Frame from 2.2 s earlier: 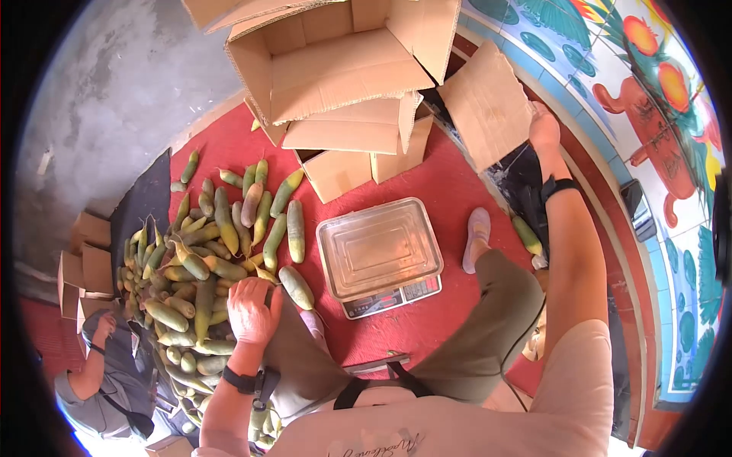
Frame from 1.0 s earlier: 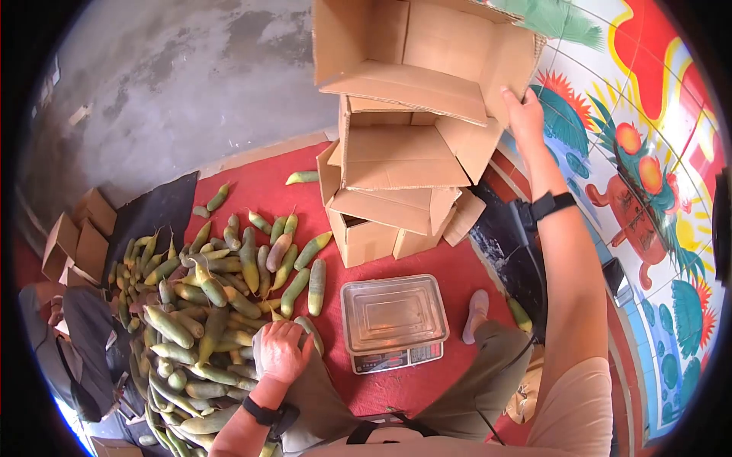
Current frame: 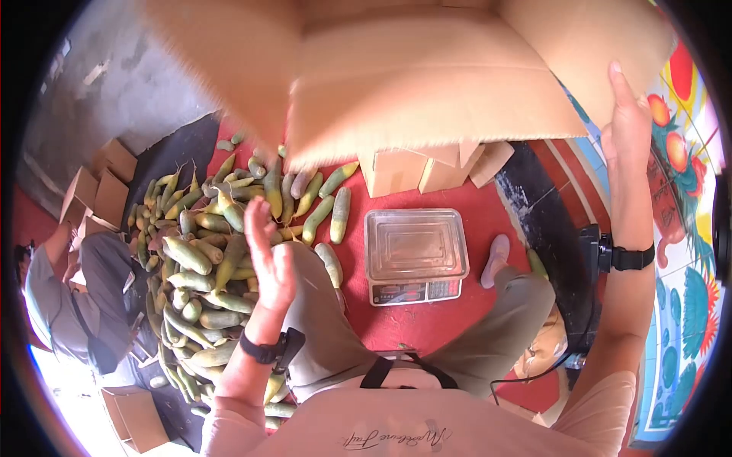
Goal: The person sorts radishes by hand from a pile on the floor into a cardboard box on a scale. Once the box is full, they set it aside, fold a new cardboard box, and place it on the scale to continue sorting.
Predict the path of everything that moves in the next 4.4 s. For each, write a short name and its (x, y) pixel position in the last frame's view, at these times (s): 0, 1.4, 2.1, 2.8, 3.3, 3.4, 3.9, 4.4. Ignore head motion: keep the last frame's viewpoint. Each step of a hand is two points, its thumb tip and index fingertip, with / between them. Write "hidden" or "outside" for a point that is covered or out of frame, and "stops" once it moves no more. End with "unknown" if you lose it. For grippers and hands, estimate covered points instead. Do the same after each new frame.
open cardboard box: (417, 69) (433, 220) stops
left hand: (284, 244)/(256, 207) (366, 223)/(362, 218) (369, 232)/(361, 214) (369, 233)/(357, 221) (358, 220)/(352, 219) (356, 220)/(350, 216) (341, 237)/(333, 225) (345, 239)/(339, 234)
right hand: (614, 65)/(614, 61) (507, 223)/(503, 217) (498, 217)/(503, 211) (506, 229)/(516, 206) (528, 288)/(524, 276) (550, 349)/(539, 333) (578, 429)/(587, 421) (585, 425)/(597, 415)

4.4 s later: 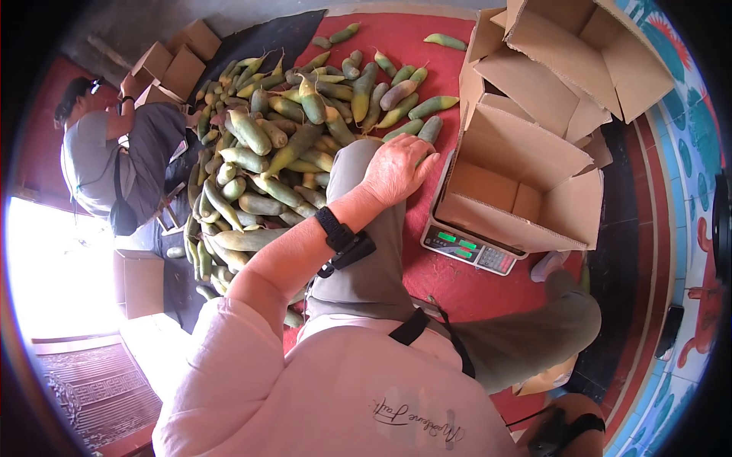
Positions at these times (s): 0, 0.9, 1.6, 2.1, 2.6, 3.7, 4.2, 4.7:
left hand: (435, 159)/(429, 152) (435, 161)/(427, 156) (436, 161)/(427, 158) (435, 160)/(428, 156) (438, 159)/(429, 153) (430, 161)/(426, 156) (355, 129)/(359, 131) (265, 145)/(256, 144)

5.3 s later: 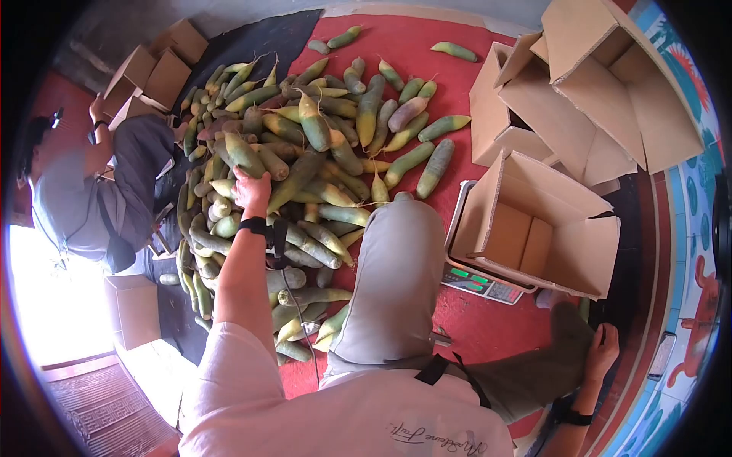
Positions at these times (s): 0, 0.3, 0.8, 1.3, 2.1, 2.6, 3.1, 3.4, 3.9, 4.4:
plump green radish: (244, 155) (256, 183) (317, 192) (499, 360) (578, 253) (512, 248) (509, 256) stops
large grey-green radish: (281, 279) (281, 279) (281, 279) (281, 279) (281, 279) (281, 279) (281, 279) (281, 279) (281, 279) (262, 292)
left hand: (268, 176)/(234, 166) (258, 191)/(248, 187) (271, 239)/(297, 206) (468, 360)/(487, 327) (489, 295)/(496, 253) (479, 294)/(495, 263) (479, 294)/(491, 264) (478, 295)/(492, 266) (303, 253)/(294, 238) (298, 298)/(288, 274)
right hand: (604, 328)/(605, 325) (604, 329)/(605, 327) (602, 333)/(603, 331) (537, 367)/(564, 343) (590, 279)/(607, 269) (526, 249)/(537, 247) (554, 268)/(556, 266) (584, 281)/(586, 278) (609, 331)/(611, 327) (606, 330)/(608, 325)

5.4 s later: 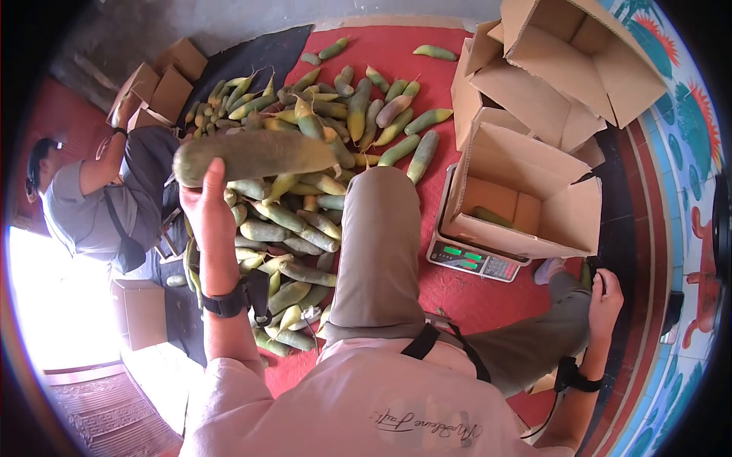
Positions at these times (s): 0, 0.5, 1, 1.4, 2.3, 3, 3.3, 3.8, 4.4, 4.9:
large grey-green radish: (254, 155) (460, 232) (513, 219) (545, 196) (516, 216) (508, 215) stops
long slender green radish: (307, 274) (307, 274) (307, 274) (307, 274) (307, 274) (307, 274) (307, 274) (314, 274) (302, 177) (460, 278)
left hand: (218, 160)/(205, 141) (408, 192)/(410, 178) (451, 201)/(454, 193) (461, 244)/(466, 209) (460, 244)/(465, 211) (292, 217)/(290, 211) (295, 267)/(287, 254) (302, 279)/(288, 267) (249, 200)/(244, 201) (426, 240)/(417, 230)
right hand: (600, 277)/(601, 271) (493, 302)/(518, 257) (546, 274)/(554, 248) (566, 221)/(580, 209) (550, 233)/(552, 232) (623, 262)/(625, 257) (611, 286)/(611, 283) (607, 283)/(607, 280) (598, 274)/(601, 261) (504, 314)/(518, 278)

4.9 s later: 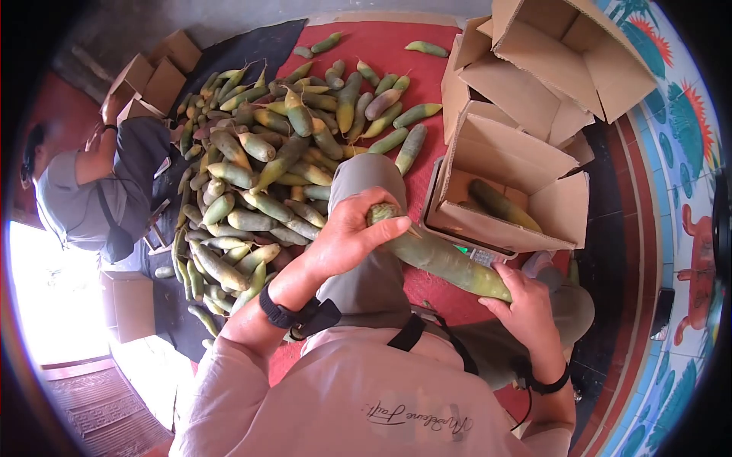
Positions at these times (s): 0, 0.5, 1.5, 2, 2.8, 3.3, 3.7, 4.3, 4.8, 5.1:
long slender green radish: (440, 258) (537, 190) (505, 205) stops
green radish with yellow tip: (269, 205) (269, 205) (269, 205) (269, 205) (269, 205) (269, 205) (269, 205) (277, 210) (286, 198) (294, 150)
left hand: (405, 219)/(398, 212) (396, 176)/(402, 174) (379, 179)/(388, 179) (284, 194)/(286, 196) (319, 244)/(319, 229) (321, 236)/(321, 229) (287, 211)/(288, 201) (295, 225)/(295, 213) (270, 192)/(266, 192) (233, 156)/(250, 148)
right hand: (489, 301)/(502, 264) (561, 227)/(574, 213) (573, 227)/(576, 221) (599, 278)/(600, 273) (601, 293)/(603, 290) (600, 293)/(602, 290) (601, 292)/(602, 289) (601, 290)/(602, 287) (600, 289)/(601, 285) (586, 266)/(586, 258)

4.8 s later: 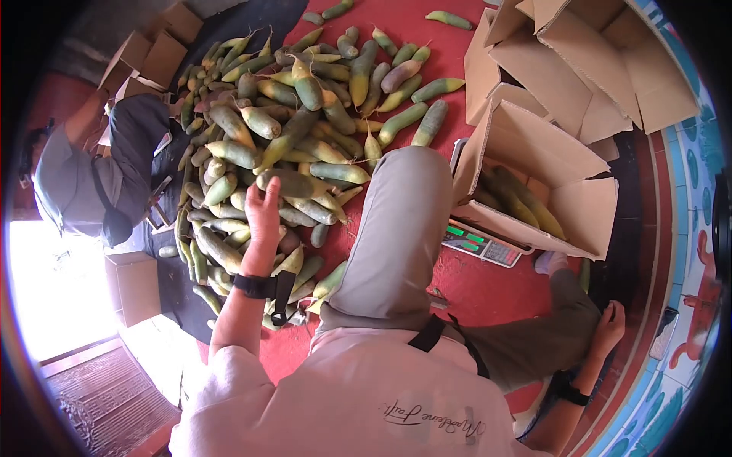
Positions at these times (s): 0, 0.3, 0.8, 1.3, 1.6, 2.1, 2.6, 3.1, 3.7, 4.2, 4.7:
green radish with yellow tip: (293, 184) (300, 139) (484, 242) (567, 188) (568, 209) (525, 173) stops
green radish with tapered yellow root: (332, 280) (332, 280) (332, 280) (332, 280) (332, 280) (332, 280) (332, 280) (338, 270) (332, 271) (296, 208) (463, 257)
left hand: (274, 179)/(270, 177) (226, 152)/(246, 140) (437, 200)/(461, 206) (435, 186)/(460, 200) (440, 193)/(462, 207) (416, 196)/(440, 203) (306, 229)/(306, 232) (343, 276)/(342, 257) (342, 271)/(340, 263) (292, 209)/(279, 189) (385, 219)/(378, 180)
right hand: (613, 306)/(614, 302) (607, 292)/(609, 283) (513, 291)/(537, 260) (591, 221)/(594, 224) (586, 203)/(592, 208) (569, 199)/(566, 191) (622, 281)/(624, 275) (609, 296)/(610, 291) (604, 291)/(605, 286) (607, 288)/(607, 282) (540, 306)/(567, 275)

